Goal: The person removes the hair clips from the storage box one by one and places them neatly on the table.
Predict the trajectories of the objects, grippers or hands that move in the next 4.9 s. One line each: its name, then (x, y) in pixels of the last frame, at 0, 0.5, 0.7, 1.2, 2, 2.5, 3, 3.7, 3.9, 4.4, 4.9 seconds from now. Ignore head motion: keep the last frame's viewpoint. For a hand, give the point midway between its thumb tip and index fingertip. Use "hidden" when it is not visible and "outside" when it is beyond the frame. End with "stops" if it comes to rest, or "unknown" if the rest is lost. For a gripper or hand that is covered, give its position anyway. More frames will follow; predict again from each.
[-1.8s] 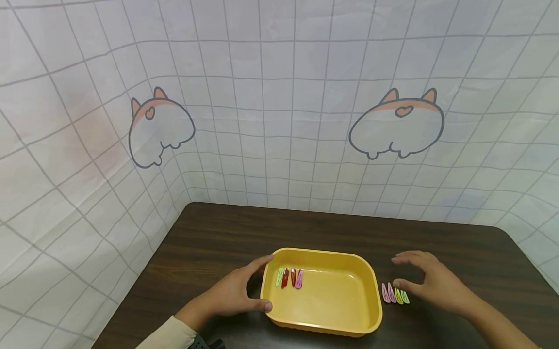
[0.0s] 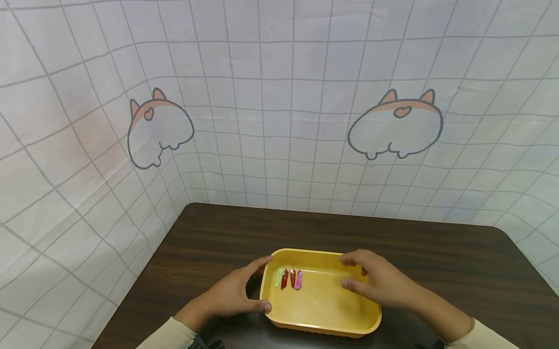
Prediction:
right hand: (337, 268) (325, 269) (322, 269) (314, 272) (305, 274) (301, 276) stops

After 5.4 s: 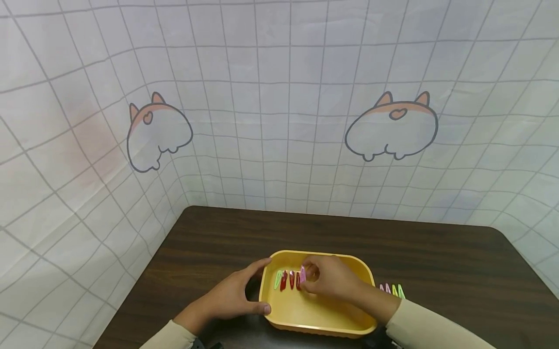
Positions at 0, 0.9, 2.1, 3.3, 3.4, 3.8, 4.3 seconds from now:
bright pink hair clip: (303, 275) (317, 272) (346, 269) (371, 267) (374, 268) (381, 270) (389, 272)
right hand: (300, 272) (313, 270) (341, 266) (364, 266) (366, 266) (374, 267) (381, 269)

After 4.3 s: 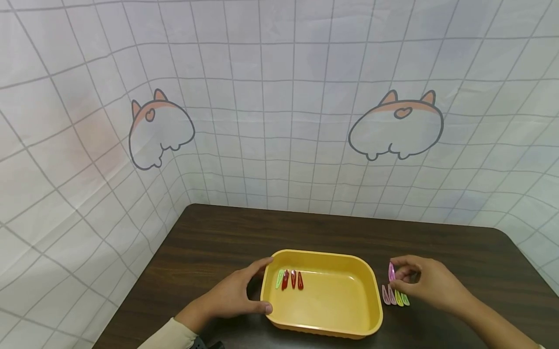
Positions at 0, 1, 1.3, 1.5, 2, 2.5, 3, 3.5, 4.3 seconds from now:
bright pink hair clip: (391, 272) (404, 279) (407, 282) (408, 285) (411, 288) (412, 293) stops
right hand: (383, 269) (396, 277) (398, 279) (400, 281) (402, 286) (402, 289) (401, 290) (401, 284) (380, 266)

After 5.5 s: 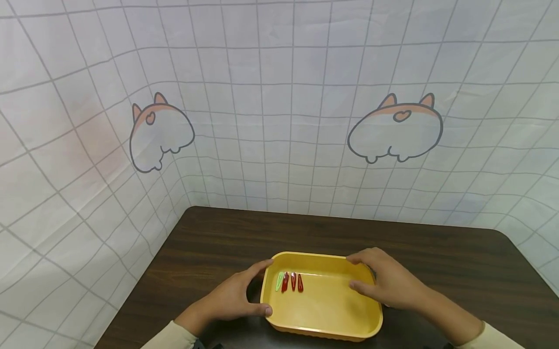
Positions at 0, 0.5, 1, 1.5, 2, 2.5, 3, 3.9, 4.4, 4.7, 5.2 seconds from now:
right hand: (344, 269) (330, 273) (318, 276) (310, 278) (305, 279) (301, 276) (299, 277) stops

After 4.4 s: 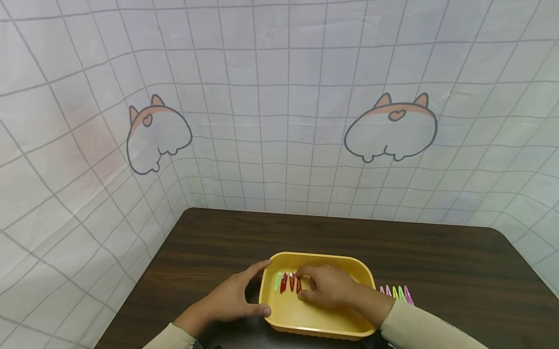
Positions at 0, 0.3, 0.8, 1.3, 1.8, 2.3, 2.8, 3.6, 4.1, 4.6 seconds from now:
red hair clip: (299, 285) (301, 285) (301, 283) (301, 284) (305, 281) (316, 277) (327, 276) (341, 273) (353, 271) (367, 271)
right hand: (296, 282) (297, 282) (296, 281) (298, 282) (303, 278) (312, 274) (321, 273) (336, 269) (346, 268) (360, 268)

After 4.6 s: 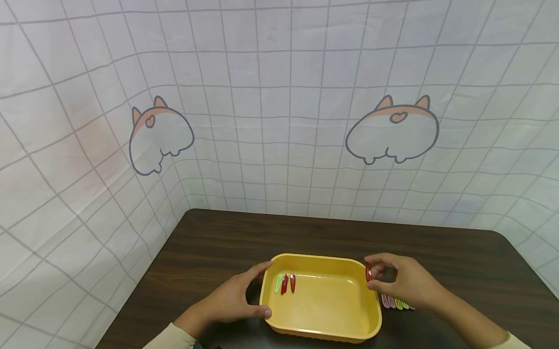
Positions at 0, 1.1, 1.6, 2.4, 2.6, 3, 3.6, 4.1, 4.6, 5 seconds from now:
red hair clip: (369, 273) (395, 275) (404, 280) (412, 289) (414, 290) (415, 293) (415, 297) (415, 297) (416, 302) (416, 302)
right hand: (362, 270) (387, 272) (396, 276) (404, 286) (404, 287) (405, 290) (405, 293) (406, 293) (402, 269) (388, 262)

